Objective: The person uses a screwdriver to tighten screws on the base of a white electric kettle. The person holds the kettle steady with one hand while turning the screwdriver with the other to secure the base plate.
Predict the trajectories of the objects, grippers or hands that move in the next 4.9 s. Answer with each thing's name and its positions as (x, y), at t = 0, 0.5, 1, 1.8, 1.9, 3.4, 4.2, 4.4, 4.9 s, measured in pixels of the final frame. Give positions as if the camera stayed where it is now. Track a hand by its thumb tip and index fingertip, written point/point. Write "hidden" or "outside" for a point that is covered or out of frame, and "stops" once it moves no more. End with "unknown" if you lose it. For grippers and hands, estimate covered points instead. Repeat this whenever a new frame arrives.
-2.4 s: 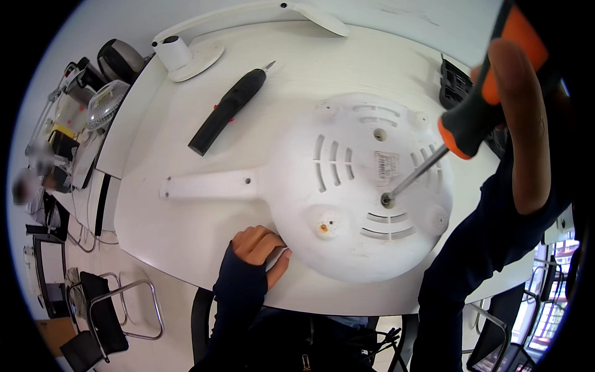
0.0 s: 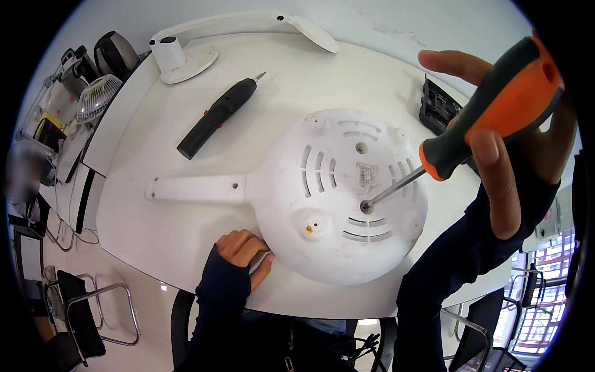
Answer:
orange and black screwdriver: (470, 132) (459, 117) (468, 133) (473, 137) (473, 139) (474, 132) (470, 126) (464, 120) (460, 128)
right hand: (457, 140)/(480, 43) (464, 83)/(504, 21) (494, 145)/(498, 65) (540, 106)/(503, 60) (535, 104)/(498, 76) (506, 123)/(474, 32) (469, 146)/(487, 54) (466, 135)/(489, 58) (455, 121)/(477, 64)

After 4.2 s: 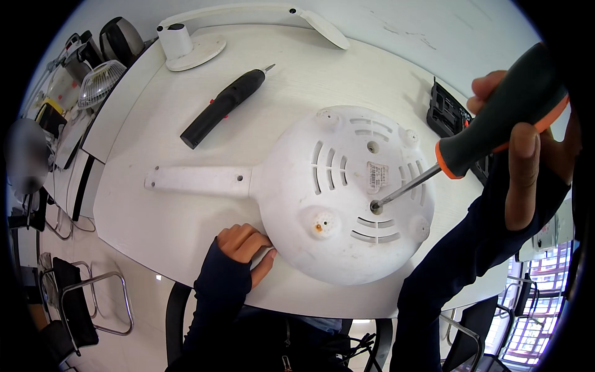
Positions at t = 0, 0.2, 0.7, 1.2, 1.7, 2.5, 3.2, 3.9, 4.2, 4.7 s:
orange and black screwdriver: (482, 133) (476, 126) (472, 134) (470, 135) (471, 133) (474, 145) (476, 135) (490, 133) (485, 131) (510, 91)
left hand: (268, 252)/(265, 248) (269, 252)/(266, 247) (270, 251)/(265, 247) (268, 251)/(266, 247) (268, 251)/(265, 247) (268, 251)/(265, 247) (267, 249)/(263, 246) (266, 250)/(264, 246) (266, 251)/(264, 247) (279, 204)/(276, 198)
right hand: (481, 153)/(502, 64) (479, 141)/(504, 68) (468, 127)/(492, 72) (474, 113)/(494, 74) (478, 109)/(492, 83) (474, 121)/(481, 114) (483, 102)/(514, 33) unknown

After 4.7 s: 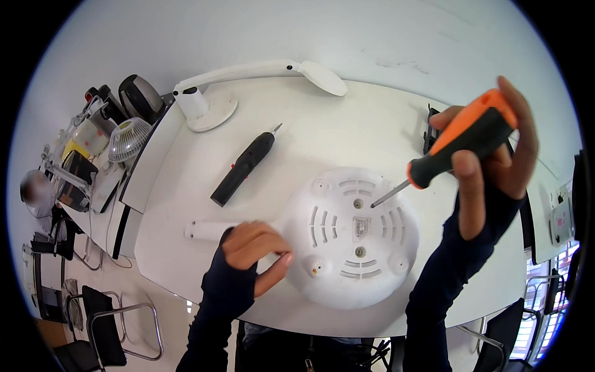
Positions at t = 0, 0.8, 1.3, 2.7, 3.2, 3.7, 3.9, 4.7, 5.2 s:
orange and black screwdriver: (446, 156) (418, 128) (410, 129) (416, 142) (420, 140) (420, 138) (423, 140) (428, 144) (425, 152)
left hand: (288, 255)/(285, 251) (388, 160)/(390, 107) (394, 168)/(383, 119) (383, 187)/(391, 147) (397, 186)/(397, 135) (379, 189)/(390, 148) (379, 187)/(388, 150) (386, 187)/(382, 156) (389, 198)/(388, 161)
right hand: (462, 152)/(507, 72) (400, 165)/(430, 78) (405, 158)/(438, 78) (415, 161)/(462, 71) (417, 173)/(453, 67) (403, 172)/(452, 63) (405, 167)/(447, 64) (400, 186)/(446, 58) (407, 190)/(445, 61)

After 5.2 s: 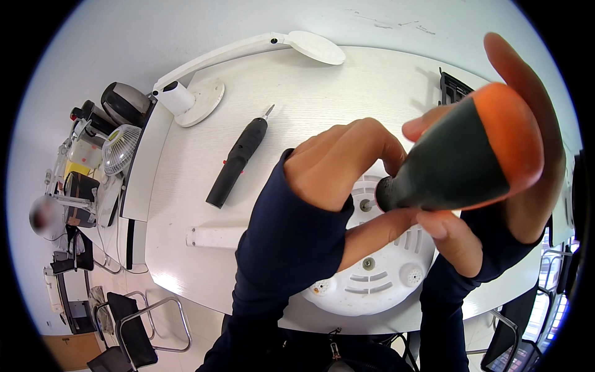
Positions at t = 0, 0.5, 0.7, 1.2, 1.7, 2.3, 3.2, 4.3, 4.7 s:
orange and black screwdriver: (454, 163) (443, 136) (452, 138) (446, 131) (445, 137) (454, 144) (439, 132) (440, 141) (439, 146)
left hand: (399, 218)/(400, 171) (377, 208)/(391, 153) (375, 207)/(384, 133) (379, 207)/(385, 127) (378, 206)/(387, 143) (385, 209)/(402, 139) (389, 193)/(385, 155) (383, 205)/(391, 152) (393, 198)/(395, 144)
right hand: (424, 213)/(482, 24) (414, 203)/(491, 31) (418, 191)/(522, 43) (419, 188)/(507, 36) (418, 188)/(511, 40) (429, 183)/(509, 44) (419, 183)/(498, 31) (425, 202)/(506, 47) (413, 197)/(499, 46)

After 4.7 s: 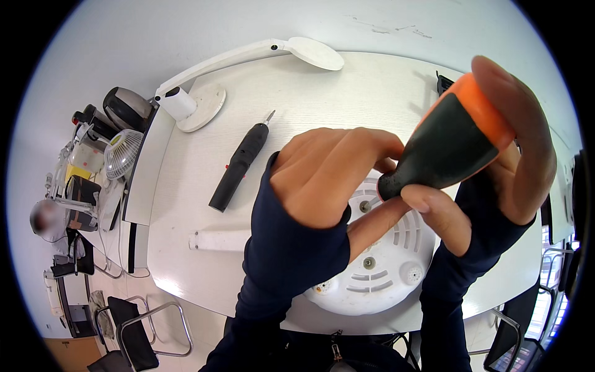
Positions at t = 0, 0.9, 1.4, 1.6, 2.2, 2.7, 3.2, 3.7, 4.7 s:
orange and black screwdriver: (442, 148) (462, 163) (463, 163) (460, 174) (464, 173) (453, 158) (445, 139) (447, 141) (456, 171)
left hand: (399, 198)/(401, 146) (401, 201)/(431, 112) (412, 202)/(434, 85) (421, 202)/(427, 80) (419, 216)/(443, 69) (401, 209)/(400, 130) (402, 191)/(390, 100) (414, 181)/(391, 101) (415, 203)/(422, 74)
right hand: (418, 195)/(497, 54) (421, 214)/(506, 53) (423, 198)/(503, 48) (407, 213)/(492, 47) (412, 217)/(508, 80) (437, 212)/(511, 64) (436, 191)/(502, 50) (406, 186)/(511, 52) (400, 216)/(483, 65)

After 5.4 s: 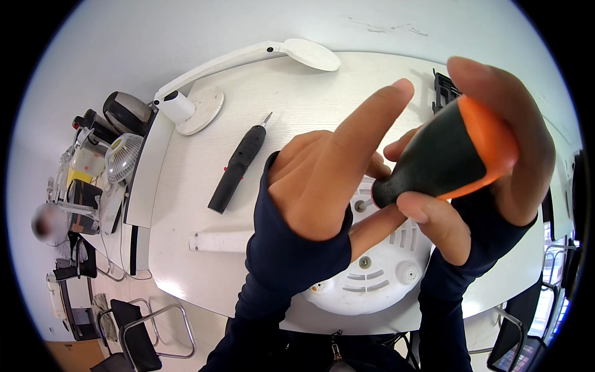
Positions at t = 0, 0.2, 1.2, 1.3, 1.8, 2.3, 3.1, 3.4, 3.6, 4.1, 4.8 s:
orange and black screwdriver: (441, 160) (445, 166) (436, 171) (454, 161) (437, 160) (447, 173) (441, 158) (443, 160) (444, 163) (437, 162) (434, 173)
left hand: (399, 204)/(399, 80) (397, 209)/(419, 76) (387, 202)/(396, 84) (393, 202)/(406, 89) (409, 211)/(419, 74) (412, 212)/(427, 90) (386, 208)/(393, 104) (386, 207)/(396, 119) (388, 206)/(397, 129) (382, 210)/(394, 138) (400, 208)/(403, 79)
right hand: (410, 199)/(480, 56) (400, 208)/(469, 62) (398, 227)/(477, 58) (410, 231)/(476, 53) (396, 211)/(474, 63) (416, 214)/(478, 48) (435, 183)/(478, 45) (408, 197)/(473, 48) (413, 197)/(481, 52) (404, 201)/(456, 41) (408, 208)/(486, 60)

